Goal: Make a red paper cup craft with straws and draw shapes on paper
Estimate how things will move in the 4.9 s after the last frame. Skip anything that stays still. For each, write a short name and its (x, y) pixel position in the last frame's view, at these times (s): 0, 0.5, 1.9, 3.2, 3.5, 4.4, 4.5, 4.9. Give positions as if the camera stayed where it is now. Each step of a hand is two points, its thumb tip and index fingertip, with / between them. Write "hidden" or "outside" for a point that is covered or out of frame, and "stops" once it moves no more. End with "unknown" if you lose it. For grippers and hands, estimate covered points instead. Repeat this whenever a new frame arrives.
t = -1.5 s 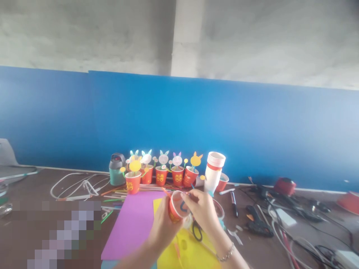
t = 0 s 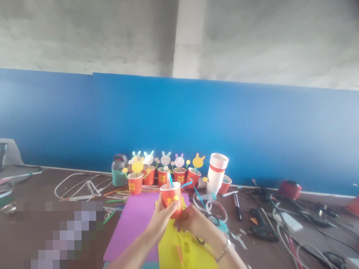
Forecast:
red paper cup with straws: (171, 199) (173, 200) (176, 205) (180, 206) (185, 200) (184, 212) (184, 213) (178, 214)
left hand: (178, 200)/(175, 191) (181, 206)/(176, 189) (184, 215)/(181, 191) (188, 215)/(185, 192) (171, 193)/(175, 187) (175, 193)/(179, 191) (176, 194)/(180, 192) (176, 190)/(177, 189)
right hand: (178, 225)/(176, 232) (179, 227)/(179, 231) (193, 188)/(193, 198) (182, 210)/(180, 190) (185, 204)/(181, 185) (184, 217)/(179, 197) (183, 218)/(178, 198) (178, 211)/(174, 194)

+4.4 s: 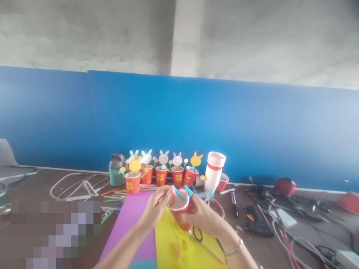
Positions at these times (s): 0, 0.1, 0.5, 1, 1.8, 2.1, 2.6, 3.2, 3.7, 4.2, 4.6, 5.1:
red paper cup with straws: (181, 210) (181, 211) (175, 213) (173, 214) (179, 206) (181, 206) (182, 214) (175, 205) (178, 208) (176, 208) (170, 197) (170, 198)
left hand: (173, 192)/(177, 189) (174, 193)/(178, 190) (173, 189)/(175, 188) (173, 189)/(174, 188) (187, 223)/(182, 186) (189, 222)/(181, 187) (191, 226)/(188, 205) (178, 207)/(179, 189) (180, 215)/(182, 196) (178, 211)/(180, 192) (171, 192)/(172, 183) (172, 195)/(175, 186)
right hand: (181, 215)/(177, 196) (180, 216)/(176, 197) (176, 210)/(172, 192) (181, 194)/(177, 193) (187, 190)/(186, 190) (190, 187)/(191, 193) (187, 191)/(190, 198) (190, 185)/(186, 182) (190, 191)/(193, 197) (190, 188)/(191, 192) (178, 228)/(180, 230) (169, 220)/(172, 225)

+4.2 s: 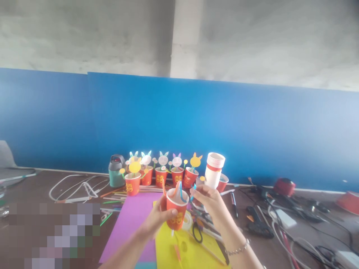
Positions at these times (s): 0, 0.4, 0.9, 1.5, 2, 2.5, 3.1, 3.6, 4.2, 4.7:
red paper cup with straws: (176, 209) (170, 198) (170, 199) (171, 200) (171, 201) (173, 202) (180, 208) (180, 212) (179, 225) (181, 224)
left hand: (177, 212)/(180, 194) (171, 194)/(171, 184) (172, 196)/(174, 188) (173, 197)/(174, 187) (173, 197)/(174, 186) (176, 206)/(176, 191) (187, 221)/(185, 198) (186, 228)/(187, 202) (179, 202)/(179, 203) (177, 219)/(187, 200)
right hand: (190, 189)/(191, 193) (178, 230)/(180, 231) (168, 221)/(172, 227) (170, 225)/(171, 228) (170, 233)/(171, 235) (181, 209)/(181, 209) (191, 194)/(192, 201) (186, 201)/(187, 199) (183, 204)/(189, 211) (186, 205)/(187, 210)

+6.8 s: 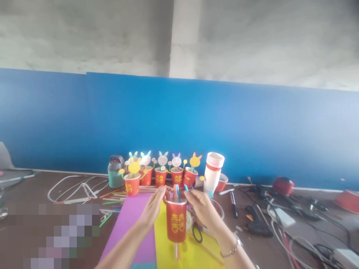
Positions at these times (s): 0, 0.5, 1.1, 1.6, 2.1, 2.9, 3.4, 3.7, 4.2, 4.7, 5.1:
red paper cup with straws: (176, 220) (177, 207) (169, 196) (161, 184) (168, 171) (146, 192) (148, 198) (150, 201) (147, 204) stops
roll of clear tape: (188, 220) (188, 220) (188, 220) (188, 220) (188, 220) (188, 220) (188, 220) (188, 220) (187, 216) (189, 213) (191, 210)
yellow paper sheet with cutouts: (185, 250) (185, 250) (185, 250) (185, 250) (185, 250) (185, 250) (185, 250) (185, 250) (185, 250) (185, 250) (177, 237)
left hand: (167, 188)/(172, 192) (181, 209)/(180, 189) (174, 197)/(173, 182) (162, 181)/(161, 177) (171, 168)/(168, 164) (150, 192)/(148, 183) unknown
right hand: (183, 191)/(188, 204) (190, 186)/(184, 184) (175, 218)/(176, 223) (170, 231)/(168, 237) (146, 262)/(139, 262) (177, 218)/(175, 221) (200, 210)/(199, 219) (203, 213)/(200, 218) (190, 222)/(183, 214) (180, 241)/(181, 214) (190, 223)/(191, 199)

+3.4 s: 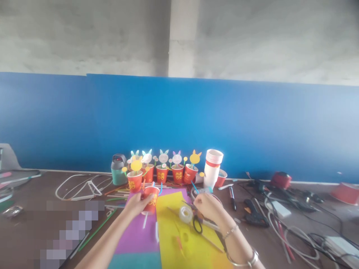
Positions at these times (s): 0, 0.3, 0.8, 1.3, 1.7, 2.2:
roll of clear tape: (186, 214) (186, 214) (187, 208) (189, 206) (191, 204) (193, 202)
black-handled scissors: (197, 221) (197, 221) hidden hidden hidden (207, 218)
yellow paper sheet with cutouts: (182, 239) (182, 239) (182, 239) (182, 239) (178, 229) (169, 224)
right hand: (200, 203)/(199, 213) (203, 207)/(201, 211) (191, 215)/(184, 208) (181, 232)/(182, 208) (191, 216)/(192, 195) (200, 199)/(198, 197)

